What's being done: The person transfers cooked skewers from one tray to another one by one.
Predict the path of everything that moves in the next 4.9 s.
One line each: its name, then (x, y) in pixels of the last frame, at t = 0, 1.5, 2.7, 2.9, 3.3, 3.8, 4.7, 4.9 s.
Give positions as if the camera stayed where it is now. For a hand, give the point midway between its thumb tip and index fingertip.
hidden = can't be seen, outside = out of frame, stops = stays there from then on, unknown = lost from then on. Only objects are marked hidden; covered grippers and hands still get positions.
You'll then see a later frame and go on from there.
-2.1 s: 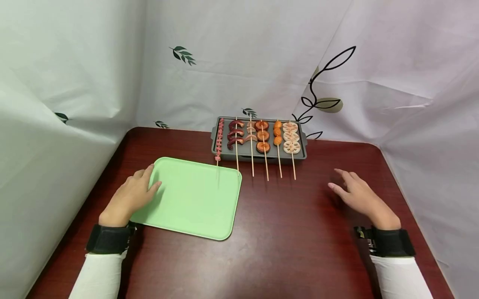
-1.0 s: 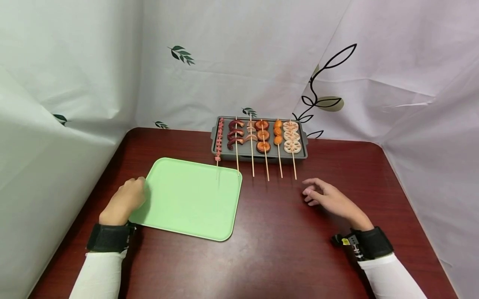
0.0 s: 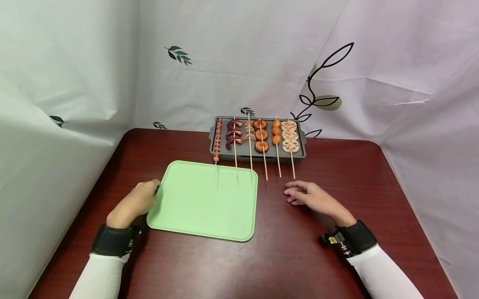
light green plastic tray: (206, 200) (229, 201) (248, 202) (251, 202) stops
left hand: (156, 192) (181, 199) (200, 202) stops
right hand: (290, 191) (280, 196) (298, 195) (300, 194) (301, 194) (300, 181) (295, 167) (294, 167)

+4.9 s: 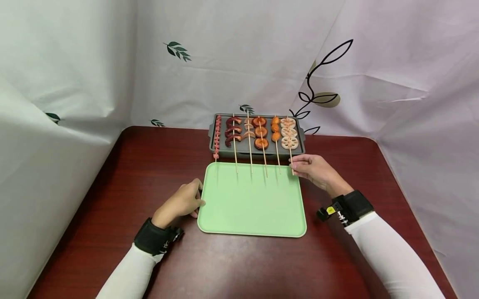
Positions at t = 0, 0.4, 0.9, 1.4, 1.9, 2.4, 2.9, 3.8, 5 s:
lotus root slice skewer: (290, 138) (290, 138) (297, 135) (301, 140) (304, 145) (302, 155) (299, 168) (294, 190) (291, 197)
right hand: (294, 164) (294, 164) (298, 166) (302, 176) (304, 184) (305, 196) (303, 211) (302, 235) (300, 239)

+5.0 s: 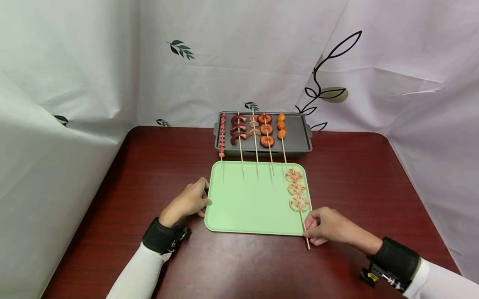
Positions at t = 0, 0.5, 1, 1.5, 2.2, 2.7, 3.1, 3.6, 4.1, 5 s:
orange ball skewer: (282, 133) (282, 133) (282, 133) (282, 133) (282, 133) (282, 133) (283, 132) (284, 134) (284, 139) (290, 157)
right hand: (308, 238) (310, 227) (309, 193) (297, 166) (288, 157) (285, 157) (285, 157) (287, 161) (288, 172) (296, 199)

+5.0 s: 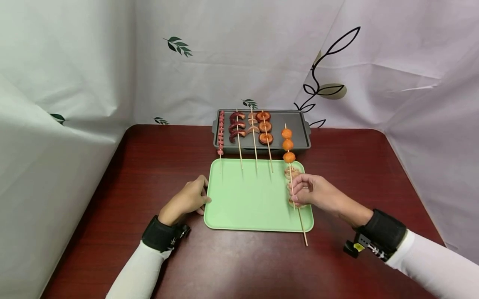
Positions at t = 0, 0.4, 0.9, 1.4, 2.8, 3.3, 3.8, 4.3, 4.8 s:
orange ball skewer: (289, 154) (287, 167) (286, 179) (284, 187) (282, 191) stops
right hand: (295, 197) (293, 211) (292, 223) (293, 229) (291, 230) (292, 222) (291, 189) (284, 166) (275, 156)

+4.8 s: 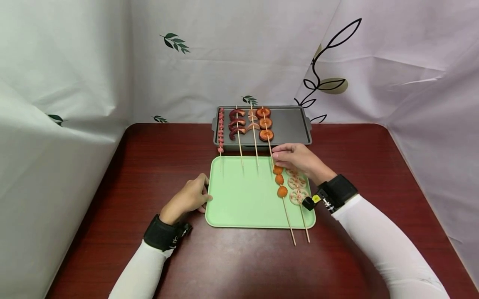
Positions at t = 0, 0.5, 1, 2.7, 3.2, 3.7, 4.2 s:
brown mushroom skewer: (266, 129) (266, 129) (266, 129) (274, 149) (274, 162) (274, 174) (270, 181)
right hand: (276, 153) (271, 152) (270, 153) (277, 186) (278, 201) (279, 213) (276, 218)

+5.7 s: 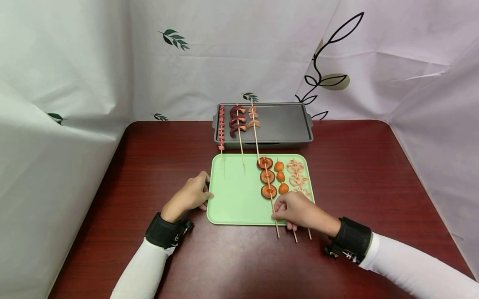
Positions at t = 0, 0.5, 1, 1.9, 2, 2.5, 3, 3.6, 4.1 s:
left hand: (212, 190) (212, 190) (212, 190) (212, 191) (212, 191) (212, 191) (212, 190) (212, 153) (239, 142)
right hand: (276, 220) (278, 208) (291, 173) (320, 172) (318, 177) (312, 187) stops

